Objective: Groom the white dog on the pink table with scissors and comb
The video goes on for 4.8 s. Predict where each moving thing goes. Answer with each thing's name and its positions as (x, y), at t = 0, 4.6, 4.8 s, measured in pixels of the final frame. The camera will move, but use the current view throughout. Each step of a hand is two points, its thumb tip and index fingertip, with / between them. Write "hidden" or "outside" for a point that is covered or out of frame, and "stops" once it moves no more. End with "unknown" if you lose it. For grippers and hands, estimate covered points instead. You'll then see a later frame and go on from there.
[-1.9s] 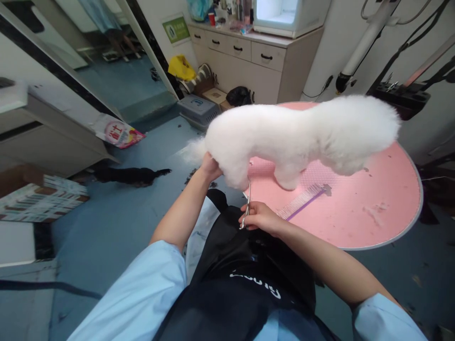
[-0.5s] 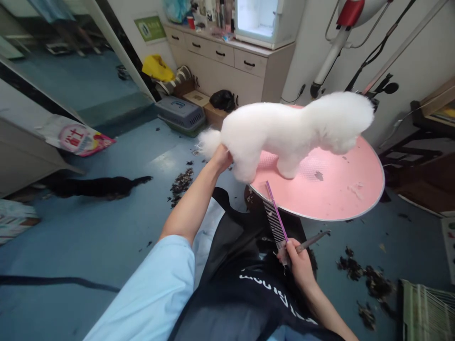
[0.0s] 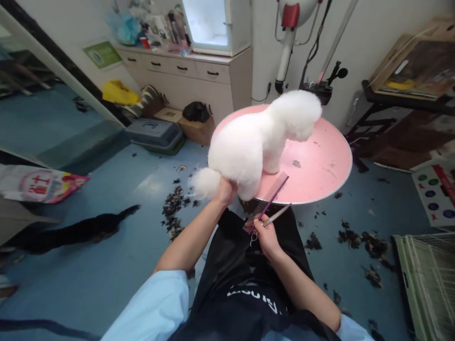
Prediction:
purple metal comb: (270, 199) (249, 204) (231, 217)
left hand: (235, 163)/(239, 156) (215, 158)/(219, 156) (217, 159)/(220, 158)
right hand: (251, 216)/(254, 218) (254, 219)/(248, 223) (254, 224)/(249, 228)

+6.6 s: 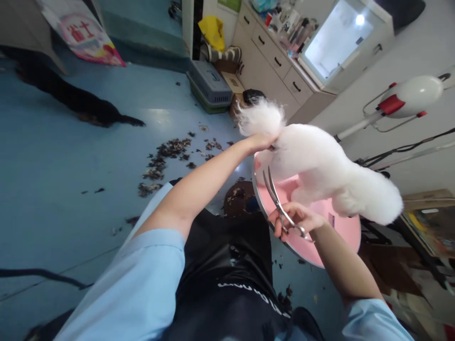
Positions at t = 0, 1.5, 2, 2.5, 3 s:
fluffy white dog: (323, 166) (321, 162) (321, 163) (316, 157) hidden
curved silver scissors: (281, 208) (280, 195) (268, 197) (259, 190) (257, 189)
left hand: (282, 130)/(284, 135) (289, 137)/(294, 140) (290, 138)/(293, 145) (291, 146)/(297, 151) unknown
right hand: (298, 233)/(270, 219) (295, 216)/(275, 212) (267, 220)/(257, 207) (247, 207)/(250, 197) (250, 207)/(247, 198)

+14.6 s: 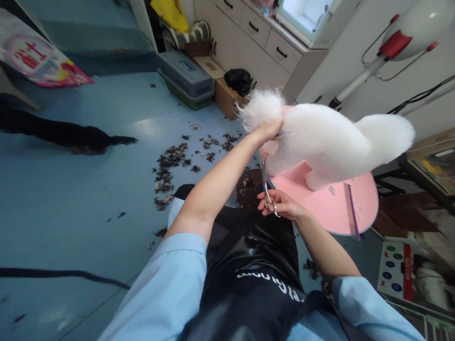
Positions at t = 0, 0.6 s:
curved silver scissors: (267, 189) (294, 185)
right hand: (269, 209)/(260, 199) (312, 200)/(287, 198)

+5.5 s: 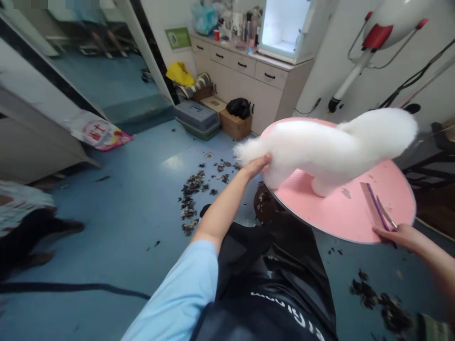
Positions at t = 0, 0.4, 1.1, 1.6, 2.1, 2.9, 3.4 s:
fluffy white dog: (331, 152) (324, 153) (330, 153) (336, 153) (340, 150) (339, 150) (331, 147)
purple metal comb: hidden (378, 208) (330, 240) (349, 234) (348, 251) (414, 240) (414, 240)
curved silver scissors: hidden (382, 235) (340, 259) (341, 260) (344, 265) (336, 231) (334, 224)

